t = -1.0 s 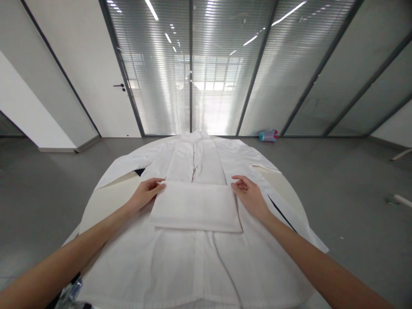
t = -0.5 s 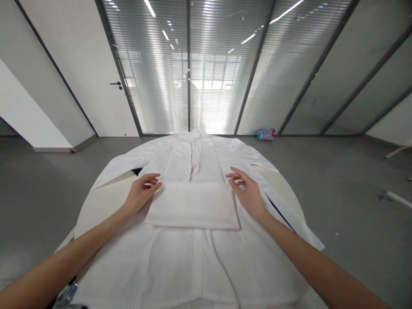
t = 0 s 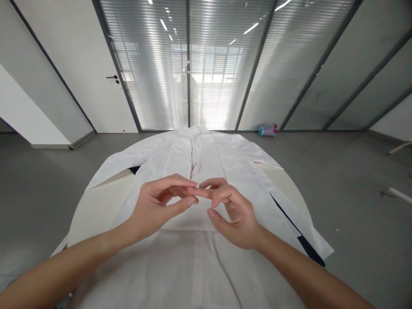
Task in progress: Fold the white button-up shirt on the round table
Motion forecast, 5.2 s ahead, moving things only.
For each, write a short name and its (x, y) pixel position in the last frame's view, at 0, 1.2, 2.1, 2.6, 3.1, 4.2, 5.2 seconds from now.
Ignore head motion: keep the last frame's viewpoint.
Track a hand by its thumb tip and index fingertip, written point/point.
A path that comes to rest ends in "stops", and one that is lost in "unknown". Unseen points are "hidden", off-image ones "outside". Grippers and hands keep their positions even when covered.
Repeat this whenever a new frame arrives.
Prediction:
white partly folded button-up shirt: (194, 179) (194, 179) (194, 179) (194, 179) (194, 179) (195, 190) (195, 185)
left hand: (195, 201)/(197, 188) (195, 199)/(193, 196) (193, 196)/(189, 195) (192, 198)/(190, 196) (191, 191)/(191, 189) (181, 137)/(176, 134) (175, 144)/(175, 146)
right hand: (209, 208)/(215, 212) (205, 218)/(209, 214) (204, 219)/(205, 215) (205, 217)/(208, 212) (204, 212)/(205, 204) (210, 137)/(211, 133) unknown

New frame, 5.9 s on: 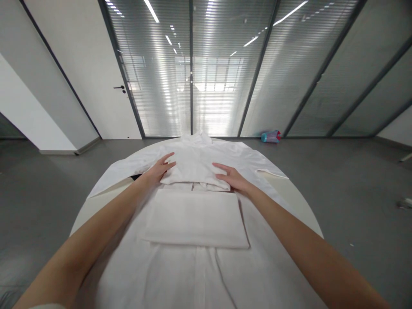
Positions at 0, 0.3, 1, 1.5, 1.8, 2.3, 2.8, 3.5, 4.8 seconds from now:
white partly folded button-up shirt: (196, 197) (197, 197) (197, 196) (196, 196) (196, 194) (196, 195) (196, 217) (199, 232) (195, 219)
left hand: (177, 163)/(175, 154) (179, 166)/(176, 153) (181, 160)/(178, 154) (190, 175)/(193, 166) (177, 168)/(175, 163) (175, 161)/(172, 147) (159, 199)/(163, 196) (162, 246)/(169, 235) (183, 213)/(184, 192)
right hand: (215, 176)/(212, 164) (215, 180)/(213, 162) (212, 164)/(212, 156) (199, 174)/(201, 165) (213, 165)/(218, 161) (218, 160)/(222, 149) (238, 199)/(235, 196) (231, 238)/(226, 237) (196, 211)/(198, 193)

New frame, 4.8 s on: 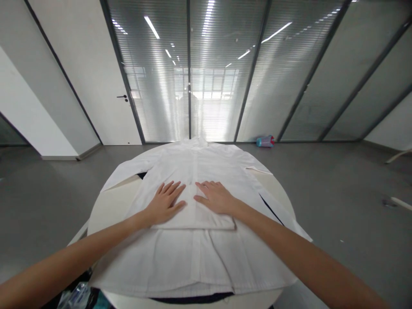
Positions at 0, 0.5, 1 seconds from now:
white partly folded button-up shirt: (193, 205) (193, 207) (274, 191)
left hand: (183, 200)/(184, 185) (178, 179)/(174, 174) (209, 178)/(205, 168)
right hand: (194, 197)/(195, 185) (197, 194)/(193, 186) (280, 181)/(276, 176)

